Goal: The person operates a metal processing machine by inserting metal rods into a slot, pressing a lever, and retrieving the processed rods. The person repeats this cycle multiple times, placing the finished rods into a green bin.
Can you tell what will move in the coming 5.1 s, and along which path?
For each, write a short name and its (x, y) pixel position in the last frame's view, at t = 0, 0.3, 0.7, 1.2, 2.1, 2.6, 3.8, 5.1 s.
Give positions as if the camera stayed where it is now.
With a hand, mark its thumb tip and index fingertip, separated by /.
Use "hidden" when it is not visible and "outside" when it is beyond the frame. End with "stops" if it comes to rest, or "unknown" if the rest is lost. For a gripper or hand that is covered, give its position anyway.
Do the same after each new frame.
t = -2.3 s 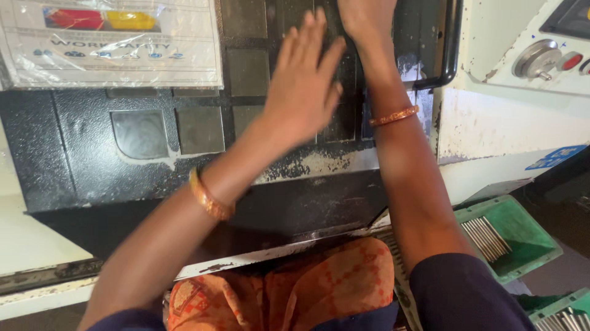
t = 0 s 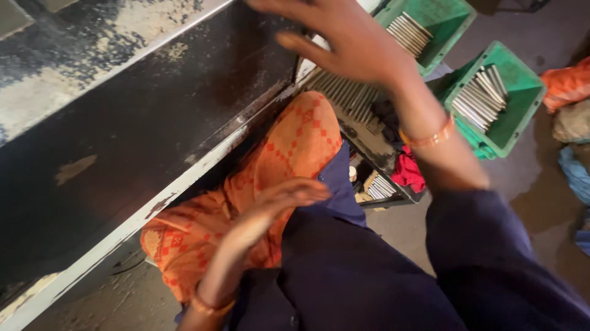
dark metal rod: hidden hidden hidden (351, 87) (264, 130) (186, 178) (186, 184) (207, 176)
left hand: (304, 197)/(322, 190) (221, 190)/(236, 180) (206, 197)/(220, 187) (208, 200)/(222, 190) (222, 183)/(228, 174) (201, 195)/(204, 201) (178, 207)/(174, 204) (192, 214)/(197, 196)
right hand: (288, 45)/(269, 8) (369, 123)/(367, 113) (375, 118)/(375, 104) (355, 95)/(348, 84) (267, 131)/(264, 128) (197, 186)/(186, 182) (203, 188)/(189, 185) (219, 149)/(206, 157)

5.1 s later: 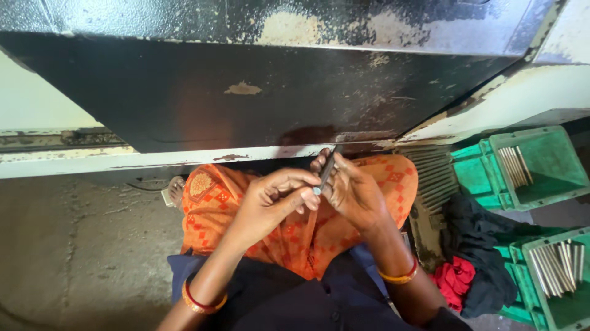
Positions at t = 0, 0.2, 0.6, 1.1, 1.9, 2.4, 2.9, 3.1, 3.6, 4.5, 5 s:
dark metal rod: (326, 169) (370, 155) (577, 45) outside outside outside outside outside outside stops
left hand: (306, 192)/(317, 181) (289, 172)/(295, 179) (263, 147)/(270, 155) outside outside outside outside outside outside unknown
right hand: (341, 153)/(328, 153) (390, 126)/(378, 122) outside outside outside outside outside outside outside outside outside

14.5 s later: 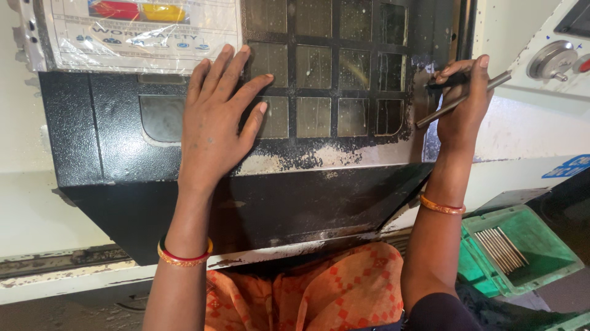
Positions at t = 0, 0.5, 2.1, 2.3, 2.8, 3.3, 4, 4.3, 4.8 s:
black sliding machine door with grid window: (267, 117) (266, 117) hidden (84, 123) stops
dark metal rod: (464, 100) (462, 98) (340, 147) (295, 116) (260, 51) (251, 52) (262, 24) (246, 30) (251, 40)
shiny machined metal rod: hidden hidden (256, 34) (256, 34) (247, 29) (238, 30) (259, 38) (255, 40) (275, 49)
right hand: (490, 60)/(455, 74) (489, 59)/(454, 72) (318, 132)/(306, 146) (274, 103)/(264, 112) (249, 26)/(247, 40) (257, 21)/(246, 27) (274, 20)/(260, 19) (261, 24)/(247, 30) (269, 34)/(261, 43)

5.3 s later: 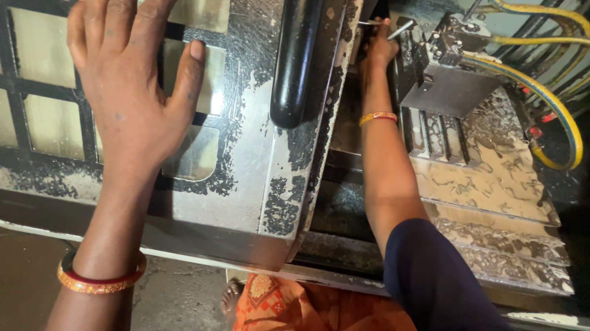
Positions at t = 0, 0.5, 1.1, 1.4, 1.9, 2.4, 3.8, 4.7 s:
black sliding machine door with grid window: (134, 133) (134, 133) (134, 133) (134, 133) (134, 133) (134, 133) (208, 138) hidden
shiny machined metal rod: (396, 32) (396, 33) (394, 33) (394, 34) (394, 33) (398, 33) outside outside
left hand: (185, 63)/(170, 3) (180, 62)/(164, 9) (179, 63)/(164, 7) (178, 54)/outside (184, 48)/outside (177, 54)/(160, 6) (201, 80)/(182, 55) unknown
right hand: (387, 18)/(375, 22) (386, 18)/(374, 22) (384, 17)/(372, 21) (382, 17)/(371, 21) (382, 19)/(370, 22) (386, 16)/(377, 21) outside outside

